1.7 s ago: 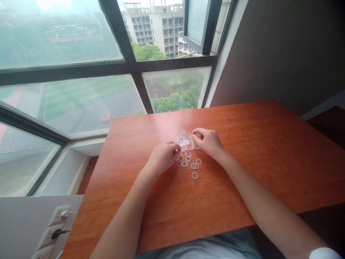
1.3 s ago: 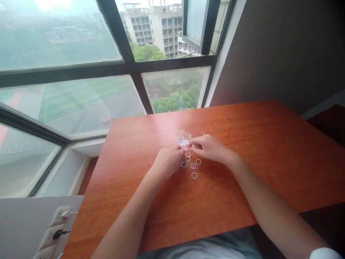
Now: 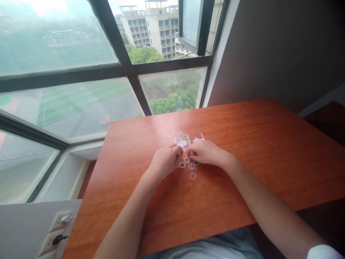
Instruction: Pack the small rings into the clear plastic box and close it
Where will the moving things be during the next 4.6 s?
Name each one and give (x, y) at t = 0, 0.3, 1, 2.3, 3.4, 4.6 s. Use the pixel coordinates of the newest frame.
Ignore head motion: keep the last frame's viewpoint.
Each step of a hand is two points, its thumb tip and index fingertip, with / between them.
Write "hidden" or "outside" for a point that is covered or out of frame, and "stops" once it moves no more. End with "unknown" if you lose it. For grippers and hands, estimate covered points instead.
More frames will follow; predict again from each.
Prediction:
left hand: (180, 155)/(180, 156) (180, 145)/(181, 146) (177, 144)/(179, 146) (171, 155)/(172, 157) (169, 159)/(171, 160) (171, 160)/(173, 162)
right hand: (193, 155)/(190, 157) (194, 155)/(194, 158) (196, 155)/(194, 157) (194, 144)/(192, 145) (194, 160)/(192, 161) (194, 158)/(195, 160)

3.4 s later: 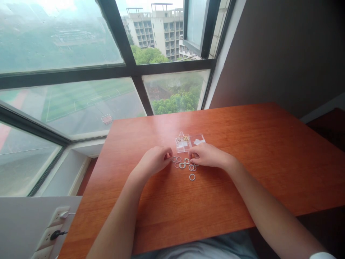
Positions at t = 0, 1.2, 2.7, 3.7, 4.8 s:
small blue ring: (174, 160) (175, 160) (172, 159) (179, 149) hidden
left hand: (169, 159)/(171, 160) (171, 160)/(173, 162) (170, 159)/(171, 161) (172, 145)/(175, 144) (175, 153)/(175, 153)

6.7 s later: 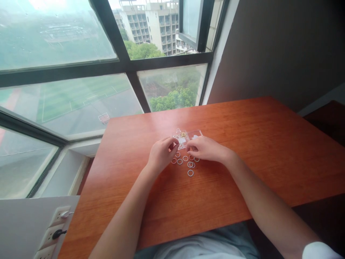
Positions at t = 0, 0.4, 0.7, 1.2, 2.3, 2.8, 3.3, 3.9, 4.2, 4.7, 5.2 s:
small pale yellow ring: (197, 158) (197, 158) (197, 159) (193, 153) (183, 135) hidden hidden hidden hidden hidden hidden
small blue ring: (190, 164) (190, 164) (190, 164) (190, 164) (190, 164) (190, 164) (190, 164) (190, 164) (190, 164) (190, 164) (182, 147)
small pale green ring: (180, 161) (180, 161) (180, 161) (180, 161) (180, 161) (180, 161) (180, 161) (177, 145) hidden hidden hidden
left hand: (176, 146)/(177, 147) (176, 147)/(177, 148) (174, 147)/(176, 147) (172, 145)/(174, 145) (172, 152)/(178, 150) (176, 155)/(179, 155) (177, 161)/(176, 166) (175, 146)/(177, 146) (172, 143)/(174, 142) stops
right hand: (192, 152)/(189, 155) (201, 151)/(198, 155) (200, 156)/(199, 158) (196, 151)/(196, 153) (187, 140)/(185, 140) (191, 152)/(190, 155) (193, 154)/(193, 157) (193, 154)/(194, 157) (195, 157)/(191, 161) (197, 165)/(199, 169) (189, 149)/(187, 150)

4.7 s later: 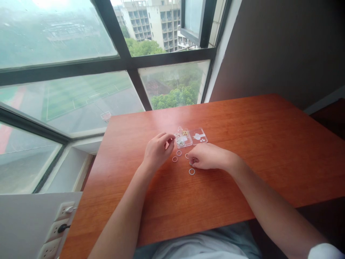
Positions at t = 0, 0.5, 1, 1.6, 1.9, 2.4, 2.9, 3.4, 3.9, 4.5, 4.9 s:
small pale blue ring: (192, 171) (192, 171) (192, 171) hidden hidden hidden (179, 141) hidden hidden hidden hidden
small blue ring: (191, 163) (183, 145) (182, 143) hidden hidden hidden hidden hidden hidden hidden hidden
small cream ring: (188, 155) (188, 155) (188, 155) (188, 155) (188, 155) (188, 155) (188, 155) (188, 155) (188, 155) (189, 156) (174, 135)
left hand: (172, 141)/(175, 141) (173, 143)/(176, 142) (174, 147)/(177, 148) (187, 171)/(187, 176) (188, 170)/(188, 173) (175, 145)/(175, 145) (176, 142)/(177, 143) (174, 146)/(176, 145) (179, 151)/(180, 152) (189, 159)/(188, 161) (173, 136)/(175, 137)
right hand: (198, 163)/(201, 167) (190, 148)/(188, 149) (188, 141)/(187, 141) (195, 138)/(193, 139) (195, 139)/(194, 140) (195, 138)/(193, 139) (195, 138)/(191, 140) (193, 138)/(191, 139) (193, 139)/(190, 140) (197, 144)/(196, 148) (197, 155)/(194, 156)

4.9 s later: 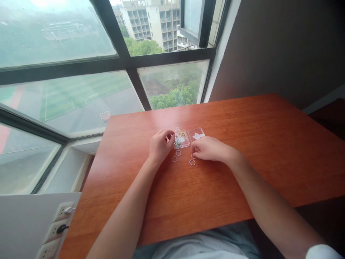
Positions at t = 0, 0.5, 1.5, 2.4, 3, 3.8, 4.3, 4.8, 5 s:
small pink ring: (174, 158) (174, 158) (174, 158) (175, 159) (182, 142) hidden hidden hidden hidden
small pink ring: (193, 155) (191, 150) (185, 143) hidden hidden hidden hidden hidden hidden
left hand: (173, 136)/(175, 136) (170, 139)/(172, 140) (172, 157)/(173, 157) (170, 161)/(173, 164) (179, 145)/(181, 145) (171, 143)/(172, 142) stops
right hand: (196, 155)/(194, 156) (194, 149)/(194, 151) (193, 135)/(192, 136) (185, 152)/(182, 153) (185, 160)/(184, 163) (192, 139)/(191, 139) (191, 143)/(190, 143) (195, 160)/(195, 161) (195, 161)/(195, 162)

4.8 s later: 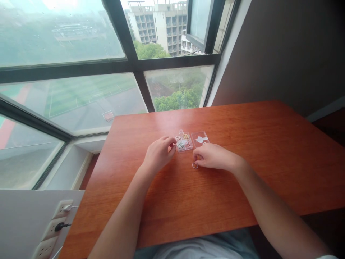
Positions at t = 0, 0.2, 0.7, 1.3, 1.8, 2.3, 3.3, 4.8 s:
small pink ring: (195, 165) (195, 165) (193, 160) (189, 139) hidden hidden hidden hidden
left hand: (174, 146)/(176, 146) (174, 146)/(176, 145) (173, 146)/(175, 145) (173, 146)/(175, 145) (180, 146)/(174, 134) (183, 153)/(178, 135) (183, 153)/(178, 136) (186, 157)/(180, 139)
right hand: (197, 163)/(198, 164) (197, 164)/(198, 165) (196, 159)/(196, 160) (192, 140)/(191, 140) (206, 133)/(207, 134) (205, 136)/(208, 139) (197, 136)/(193, 128) (187, 154)/(182, 139)

